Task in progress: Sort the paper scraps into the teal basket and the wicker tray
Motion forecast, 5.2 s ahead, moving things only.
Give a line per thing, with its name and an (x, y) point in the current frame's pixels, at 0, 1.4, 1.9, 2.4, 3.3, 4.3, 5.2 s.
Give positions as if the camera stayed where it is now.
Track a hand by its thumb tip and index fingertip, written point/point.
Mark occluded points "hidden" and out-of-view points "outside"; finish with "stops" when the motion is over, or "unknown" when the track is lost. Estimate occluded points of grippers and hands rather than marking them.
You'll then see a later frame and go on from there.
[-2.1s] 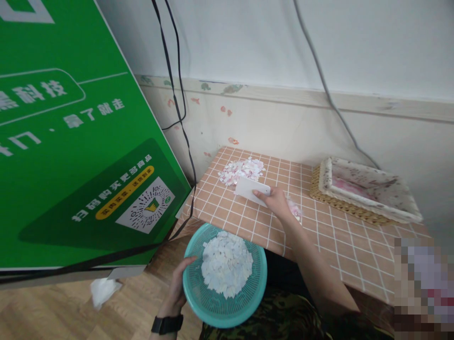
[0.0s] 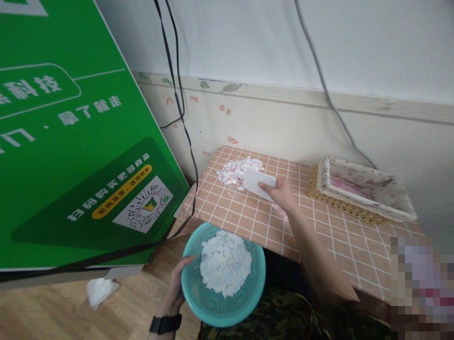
white scraper card: (258, 184) (258, 190) (271, 201) (264, 213) (259, 187) (242, 186) (246, 187)
right hand: (261, 184)/(265, 190) (261, 190)/(269, 194) (276, 204)/(278, 209) (271, 218)/(270, 223) (261, 193)/(260, 193) (247, 189)/(245, 191) (251, 188)/(252, 189)

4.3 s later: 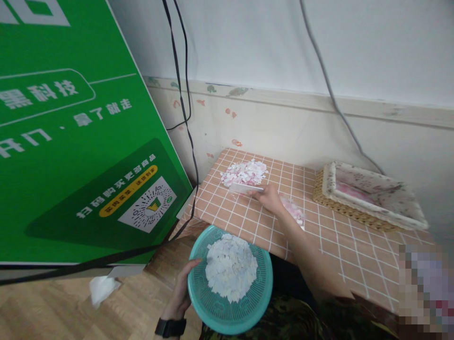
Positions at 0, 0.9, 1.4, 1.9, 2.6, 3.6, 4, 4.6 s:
white scraper card: (246, 189) (250, 190) (246, 190) (253, 186) (256, 186) (252, 190) (256, 187) (262, 192)
right hand: (251, 191)/(250, 193) (255, 191)/(257, 192) (251, 192)/(253, 193) (257, 188)/(261, 191) (261, 188)/(266, 192) (260, 191)/(263, 194) (264, 189)/(267, 192) (269, 194)/(269, 195)

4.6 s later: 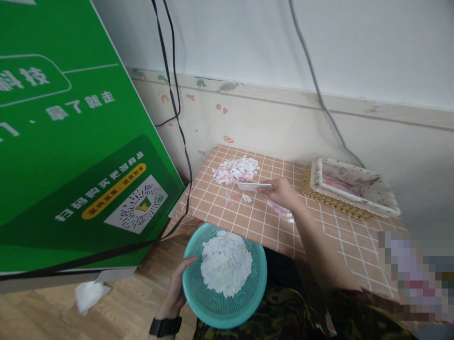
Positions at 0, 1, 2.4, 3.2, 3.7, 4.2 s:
teal plastic basket: (224, 276) (232, 276) (230, 279) (224, 291) (250, 271) (282, 248)
white scraper card: (254, 187) (273, 225) (211, 201) (287, 203) (298, 198) (432, 235)
left hand: (197, 259)/(199, 259) (203, 258)/(207, 258) (201, 260)/(205, 260) (194, 282)/(198, 281) unknown
right hand: (261, 189)/(260, 190) (279, 231)/(274, 225) (216, 213)/(208, 200) (289, 208)/(288, 206) (302, 206)/(299, 200) (451, 241)/(445, 235)

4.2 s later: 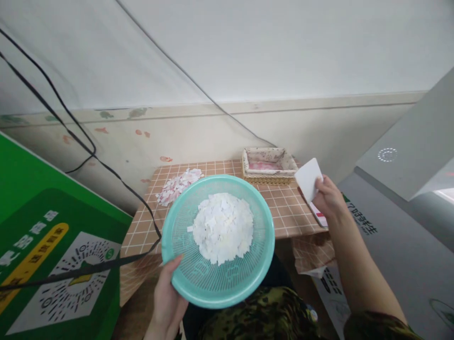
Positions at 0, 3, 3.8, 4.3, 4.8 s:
teal plastic basket: (219, 240) (265, 170) stops
white scraper card: (309, 179) outside outside (297, 322) (256, 206)
cloth-lined wicker tray: (270, 166) (211, 317) (212, 335) (208, 307) (220, 279)
right hand: (316, 179)/(315, 176) (263, 290)/(263, 299) (265, 295)/(272, 306) (271, 261)/(276, 273) (268, 197)/(272, 199)

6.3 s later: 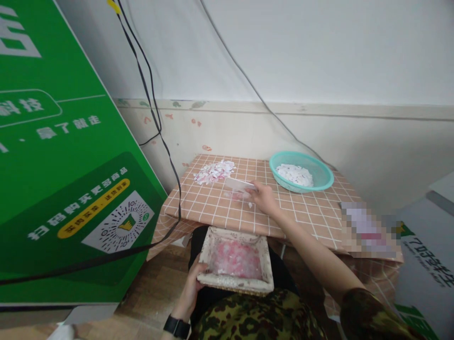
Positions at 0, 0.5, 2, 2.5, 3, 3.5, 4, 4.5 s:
white scraper card: (240, 185) (259, 186) (271, 209) (264, 204) (255, 205) (265, 206) (253, 221) (248, 207)
cloth-lined wicker tray: (236, 261) (236, 260) (236, 259) (237, 260) (236, 259) (235, 259) (233, 256) (228, 255)
left hand: (205, 263)/(209, 256) (206, 263)/(209, 257) (205, 262)/(209, 261) (207, 260)/(211, 257) (208, 256)/(211, 248) (207, 256)/(210, 249) (204, 254)/(208, 248) (198, 253)/(203, 250)
right hand: (250, 190)/(247, 188) (268, 189)/(268, 189) (283, 217)/(280, 214) (275, 211)/(275, 210) (265, 210)/(265, 209) (272, 210)/(273, 209) (266, 228)/(262, 228) (258, 212)/(256, 210)

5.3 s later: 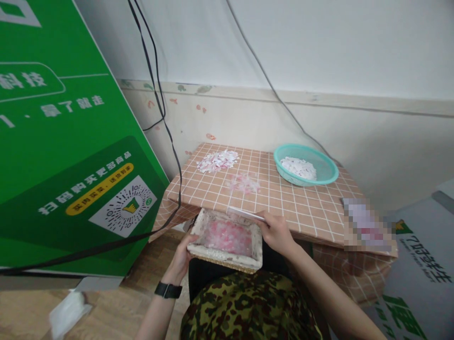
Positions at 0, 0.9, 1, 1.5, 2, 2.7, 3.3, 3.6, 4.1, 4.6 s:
white scraper card: (246, 214) (257, 193) (258, 192) (246, 195) (244, 195) (268, 199) (246, 199) (236, 209) (246, 191) (240, 203)
right hand: (259, 220)/(254, 219) (269, 198)/(270, 199) (267, 198)/(268, 199) (258, 198)/(257, 198) (255, 198)/(255, 199) (275, 204)/(276, 205) (255, 204)/(255, 205) (250, 211)/(247, 212) (256, 197)/(255, 195) (249, 207)/(248, 207)

